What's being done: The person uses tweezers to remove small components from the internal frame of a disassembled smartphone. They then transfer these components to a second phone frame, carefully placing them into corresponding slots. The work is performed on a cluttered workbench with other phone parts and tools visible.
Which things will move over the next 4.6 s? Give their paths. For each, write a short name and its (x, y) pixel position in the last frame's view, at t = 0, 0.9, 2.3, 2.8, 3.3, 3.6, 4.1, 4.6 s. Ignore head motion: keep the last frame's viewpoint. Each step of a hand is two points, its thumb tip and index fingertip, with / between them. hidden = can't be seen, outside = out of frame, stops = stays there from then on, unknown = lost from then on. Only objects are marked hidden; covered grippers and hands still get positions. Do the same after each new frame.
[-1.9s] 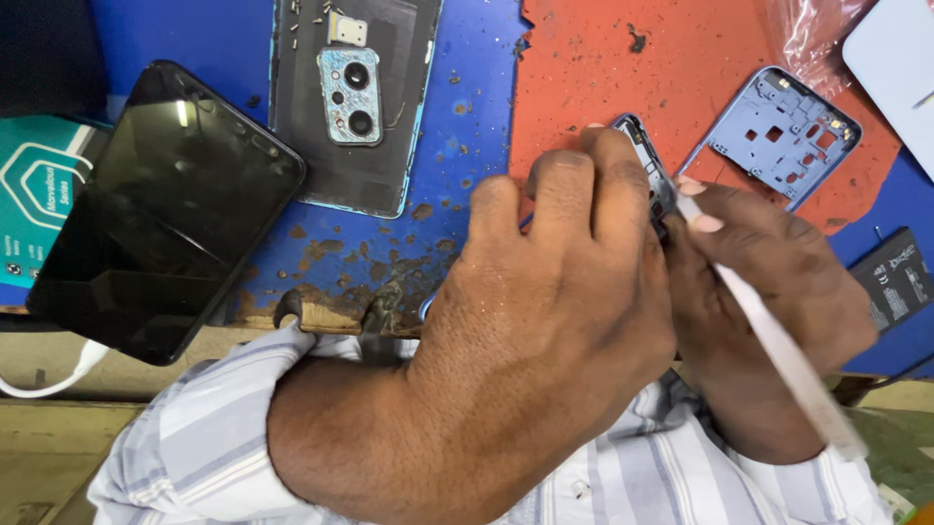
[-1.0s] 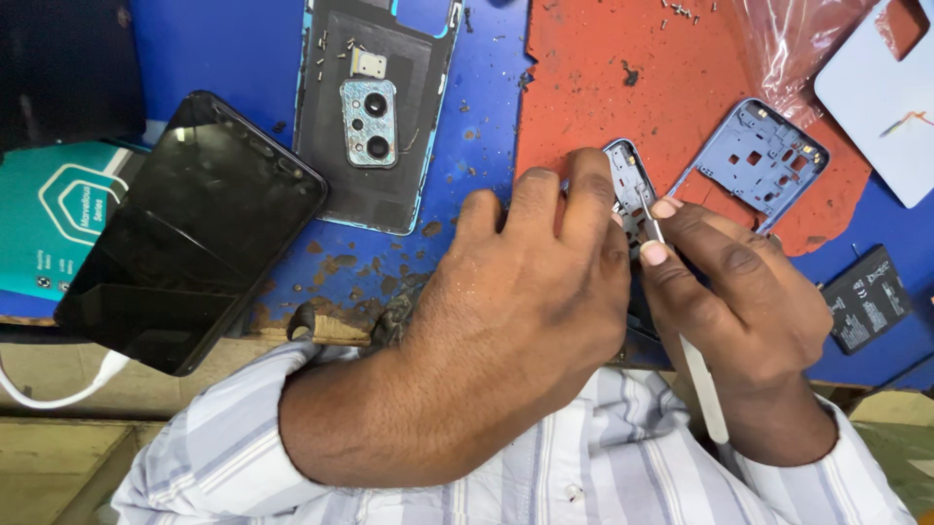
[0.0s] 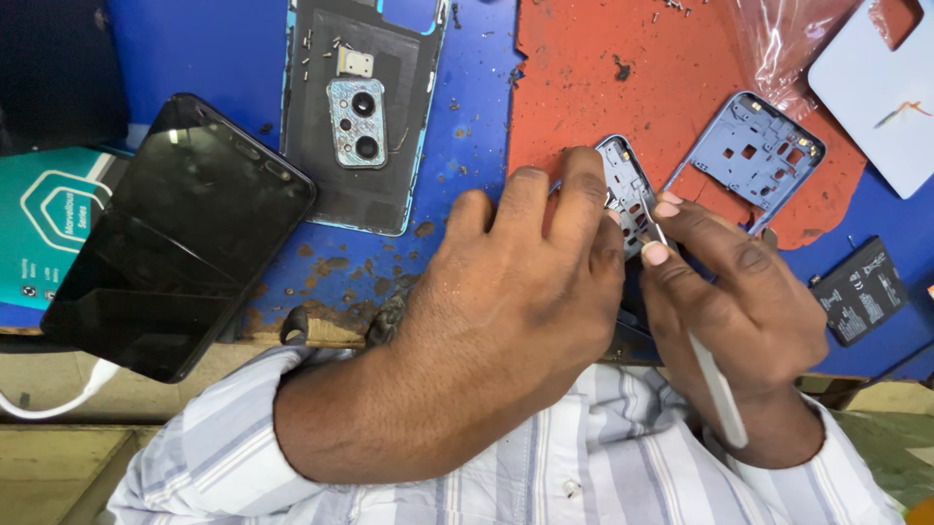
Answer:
metal tweezers: (692, 328) (709, 315) (743, 328) (714, 313) (712, 307) (733, 302) (731, 299) (725, 303)
left hand: (580, 285)/(584, 210) (578, 277)/(584, 208) (579, 272)/(587, 207) (588, 273)/(602, 201) (593, 270)/(600, 199) (586, 266)/(593, 201) stops
right hand: (642, 233)/(659, 252) (664, 239)/(668, 237) (667, 255)/(687, 248) (658, 236)/(674, 230) (656, 231)/(672, 225) (659, 218)/(673, 209) (671, 223)/(671, 221) (663, 222)/(667, 218)

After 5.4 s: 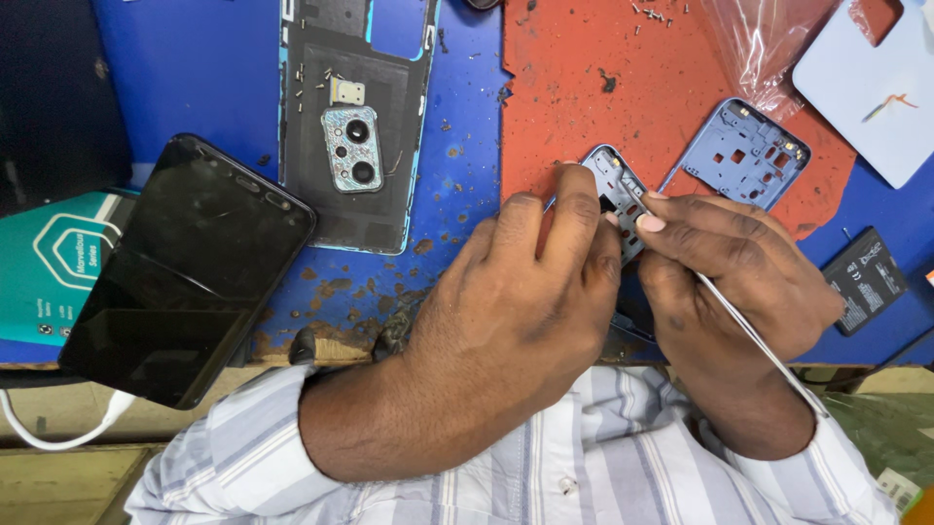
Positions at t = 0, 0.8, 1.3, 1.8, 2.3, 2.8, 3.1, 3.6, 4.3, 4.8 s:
metal tweezers: (722, 299) (756, 302) (720, 298) (750, 284) (767, 276) (750, 280) (747, 284) (750, 273) (773, 276) (787, 267)
right hand: (655, 223)/(659, 225) (669, 223)/(691, 222) (657, 228)/(666, 228) (666, 207)/(678, 209) (685, 194)/(698, 206) (673, 208)/(689, 204) (663, 204)/(681, 212) (670, 188)/(676, 199) (669, 194)/(705, 195) (719, 220)/(754, 225)

